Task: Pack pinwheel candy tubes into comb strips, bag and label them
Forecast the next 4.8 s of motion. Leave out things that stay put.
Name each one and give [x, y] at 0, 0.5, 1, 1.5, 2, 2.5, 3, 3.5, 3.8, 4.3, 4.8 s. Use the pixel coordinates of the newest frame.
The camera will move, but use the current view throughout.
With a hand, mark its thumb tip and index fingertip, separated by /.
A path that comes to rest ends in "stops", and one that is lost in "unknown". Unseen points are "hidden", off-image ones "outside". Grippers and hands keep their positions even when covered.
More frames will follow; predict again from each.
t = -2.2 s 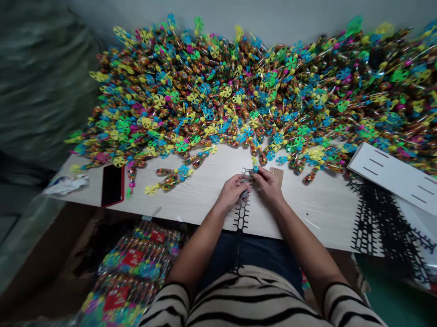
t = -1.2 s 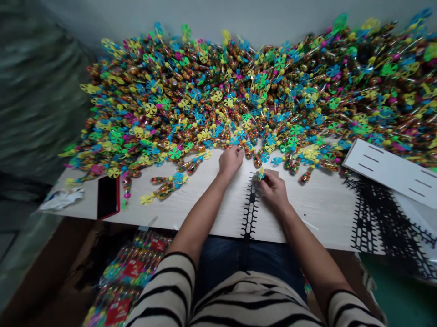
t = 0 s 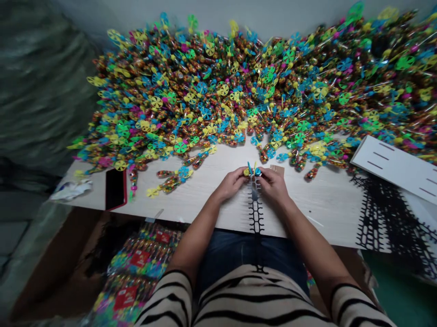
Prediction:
black plastic comb strip: [256, 221] [252, 216] [243, 186] [238, 173] [244, 166] stops
blue-capped candy tube with yellow pinwheel: [257, 173] [254, 171] [211, 177] [228, 205] [239, 196] stops
yellow-capped candy tube with blue pinwheel: [247, 172] [246, 171] [209, 185] [237, 206] [247, 197] stops
blue-capped candy tube with green pinwheel: hidden hidden hidden hidden hidden [213, 172] [222, 183] [234, 190] [239, 193] [242, 183] [242, 183]
blue-capped candy tube with yellow pinwheel: hidden hidden hidden hidden hidden [328, 155] [317, 159] [252, 190] [249, 193] [250, 185] [250, 185]
left hand: [247, 179]/[254, 171] [246, 176]/[251, 166] [221, 188]/[210, 173] [246, 207]/[230, 198] [226, 192]/[223, 180] [214, 171]/[210, 167] [224, 185]/[221, 178] [233, 194]/[238, 185] [237, 195]/[243, 186] [239, 200]/[236, 177] [225, 186]/[216, 165]
right hand: [258, 177]/[253, 170] [257, 177]/[257, 163] [243, 195]/[228, 177] [252, 173]/[237, 167] [290, 152]/[292, 144] [325, 154]/[320, 153] [312, 159]/[315, 152] [251, 198]/[248, 192] [252, 195]/[245, 188] [260, 196]/[253, 181] [344, 156]/[338, 153]

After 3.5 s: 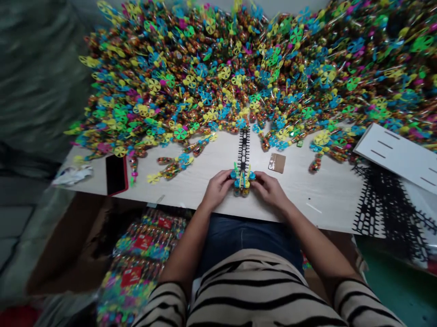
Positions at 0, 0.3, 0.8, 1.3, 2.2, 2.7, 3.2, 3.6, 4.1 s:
blue-capped candy tube with green pinwheel: [234, 175] [239, 179] [242, 169] [242, 169] [242, 169] [242, 169] [242, 169] [240, 175] [242, 174]
pink-capped candy tube with green pinwheel: hidden hidden hidden hidden [306, 124] [226, 145] [239, 164] stops
pink-capped candy tube with green pinwheel: hidden hidden hidden hidden hidden hidden [280, 162] [251, 168] [252, 166]
left hand: [233, 180]/[238, 172] [236, 182]/[243, 173] [238, 186]/[236, 164] [225, 172]/[216, 152] [292, 134]/[294, 125] [231, 152]/[227, 146] [239, 168]/[244, 162] [239, 170]/[245, 165] [241, 170]/[248, 163]
right hand: [251, 184]/[248, 179] [251, 182]/[245, 175] [260, 183]/[253, 168] [346, 145]/[340, 142] [293, 129]/[294, 121] unknown

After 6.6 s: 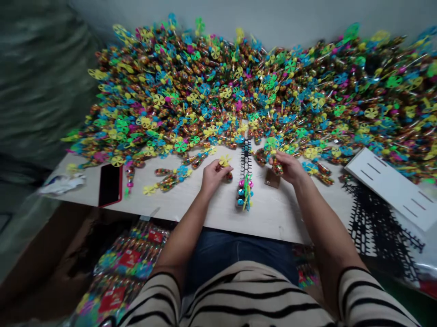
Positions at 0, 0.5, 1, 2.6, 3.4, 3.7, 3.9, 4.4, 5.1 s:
yellow-capped candy tube with yellow pinwheel: [226, 167] [231, 165] [262, 135] hidden hidden hidden hidden hidden hidden
yellow-capped candy tube with green pinwheel: [274, 157] [288, 153] [280, 134] [274, 160] [252, 175] [249, 173] [250, 176] [250, 176] hidden
candy tube with blue pinwheel: [254, 154] [249, 163] stops
yellow-capped candy tube with yellow pinwheel: hidden hidden hidden [224, 126] [241, 176] [240, 173] [242, 176] [242, 176] hidden
blue-capped candy tube with yellow pinwheel: hidden hidden hidden hidden hidden hidden hidden [218, 138] [241, 170]
yellow-capped candy tube with yellow pinwheel: hidden hidden hidden hidden hidden hidden hidden [290, 140] [252, 168]
left hand: [232, 168]/[227, 167] [237, 165]/[235, 164] [269, 149]/[270, 144] [231, 133]/[227, 132] [240, 181]/[243, 175] [239, 179]/[243, 173] [235, 178]/[238, 169] [222, 144]/[219, 140] [238, 173]/[241, 165]
right hand: [276, 156]/[275, 158] [288, 153]/[282, 151] [286, 137]/[276, 133] [273, 158]/[271, 158] [251, 180]/[252, 176] [249, 180]/[247, 175] [266, 166]/[261, 160] [285, 147]/[283, 142] [251, 172]/[249, 167]

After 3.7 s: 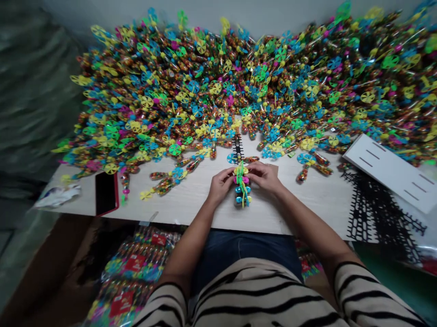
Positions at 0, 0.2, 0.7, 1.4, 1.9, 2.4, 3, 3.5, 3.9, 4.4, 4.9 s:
pink-capped candy tube with green pinwheel: [236, 181] [239, 183] [239, 183] [238, 184] [240, 185] [238, 185] [240, 186] stops
blue-capped candy tube with yellow pinwheel: hidden hidden [212, 137] [237, 169] [237, 168] [236, 166] [238, 168] stops
yellow-capped candy tube with yellow pinwheel: hidden hidden [285, 133] [248, 165] [249, 165] [244, 165] [246, 167] stops
left hand: [236, 177]/[239, 171] [231, 177]/[234, 167] [217, 143]/[213, 139] [234, 171]/[237, 163] [237, 171]/[238, 165] [237, 171]/[238, 165] [238, 173]/[242, 164] [220, 142]/[222, 142] [222, 139]/[224, 139] [224, 138]/[226, 138] [217, 131]/[218, 130]
right hand: [246, 177]/[243, 173] [262, 162]/[257, 156] [280, 140]/[278, 136] [247, 170]/[245, 165] [249, 170]/[246, 166] [246, 169]/[244, 166] [248, 171]/[243, 167] [249, 116]/[249, 113] [251, 113]/[253, 109] [244, 136]/[249, 135] [220, 132]/[218, 135]

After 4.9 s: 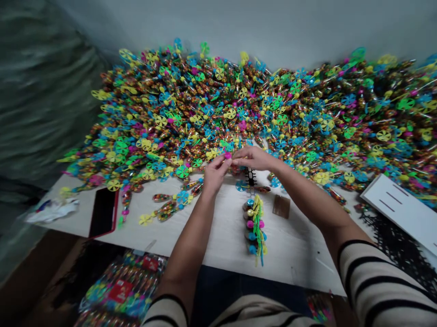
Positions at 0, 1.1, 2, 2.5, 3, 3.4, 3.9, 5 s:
blue-capped candy tube with yellow pinwheel: [251, 249] [251, 249] [255, 250] [251, 257] [240, 251] [243, 250] [240, 249] [241, 258]
yellow-capped candy tube with blue pinwheel: [264, 249] [264, 249] [267, 249] [263, 256] [251, 253] [255, 251] [252, 250] [252, 260]
blue-capped candy tube with green pinwheel: [251, 236] [251, 236] [254, 237] [250, 244] [241, 238] [243, 237] [241, 236] [242, 244]
blue-capped candy tube with yellow pinwheel: [263, 236] [263, 236] [265, 236] [262, 243] [253, 240] [255, 238] [252, 237] [254, 249]
pink-capped candy tube with green pinwheel: [249, 224] [249, 224] [252, 225] [249, 231] [242, 226] [243, 225] [242, 223] [243, 232]
pink-capped candy tube with green pinwheel: [262, 223] [262, 223] [263, 223] [259, 229] [252, 226] [253, 225] [251, 223] [254, 233]
pink-capped candy tube with green pinwheel: [229, 157] [220, 183] [243, 191] [245, 197] [241, 193] [243, 193] [244, 192] [247, 200]
pink-capped candy tube with green pinwheel: hidden [254, 126] [263, 196] [258, 198] [254, 196] [257, 193] [252, 194] [257, 201]
left hand: [233, 160]/[232, 156] [223, 184]/[221, 181] [244, 197]/[245, 189] [244, 202]/[249, 196] [243, 199]/[249, 191] [245, 198]/[248, 191] [245, 198]/[249, 191] [195, 195]/[222, 188]
right hand: [235, 159]/[231, 160] [252, 135]/[255, 138] [262, 200]/[258, 194] [259, 201]/[255, 199] [254, 202]/[252, 197] [256, 200]/[253, 196] [253, 198]/[252, 197] [280, 199]/[278, 194]

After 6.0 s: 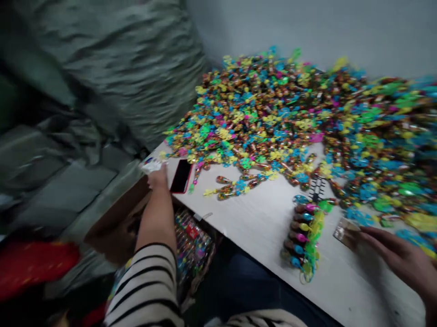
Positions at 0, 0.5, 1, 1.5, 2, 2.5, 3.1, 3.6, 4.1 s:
yellow-capped pinwheel candy tube: hidden hidden hidden [354, 138] [362, 190] [331, 200] [327, 200] stops
yellow-capped pinwheel candy tube: hidden hidden hidden hidden [291, 127] [311, 195] [311, 194] stops

